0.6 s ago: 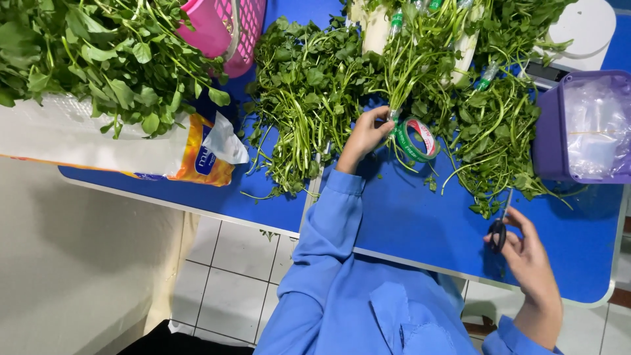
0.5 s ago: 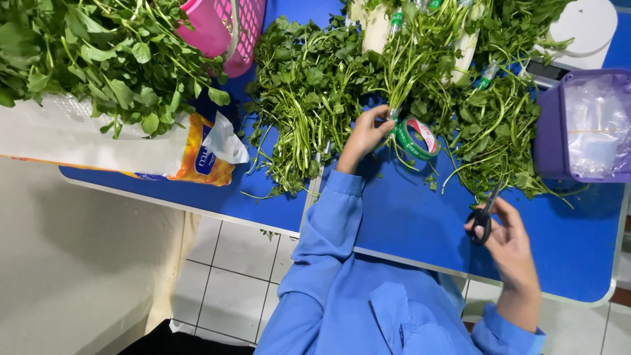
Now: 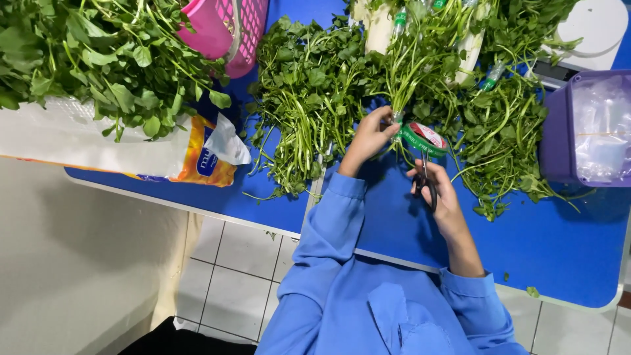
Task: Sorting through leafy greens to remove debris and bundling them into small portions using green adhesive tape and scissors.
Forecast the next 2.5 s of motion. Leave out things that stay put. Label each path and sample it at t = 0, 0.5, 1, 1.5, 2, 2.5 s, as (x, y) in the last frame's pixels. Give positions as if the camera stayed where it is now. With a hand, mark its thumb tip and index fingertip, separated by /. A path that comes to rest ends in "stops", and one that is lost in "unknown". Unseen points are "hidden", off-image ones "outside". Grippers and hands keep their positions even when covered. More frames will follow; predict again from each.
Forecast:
black-handled scissors: (426, 181) (430, 173) (422, 164) (426, 162) (420, 156) (429, 156)
green adhesive tape roll: (425, 140) (440, 140) (444, 122) (440, 119) (442, 129) (439, 137)
right hand: (424, 188)/(418, 163) (434, 177)/(429, 166) (422, 170)/(421, 156) (428, 166)/(427, 155) (422, 162)/(420, 151) (432, 157)/(429, 147)

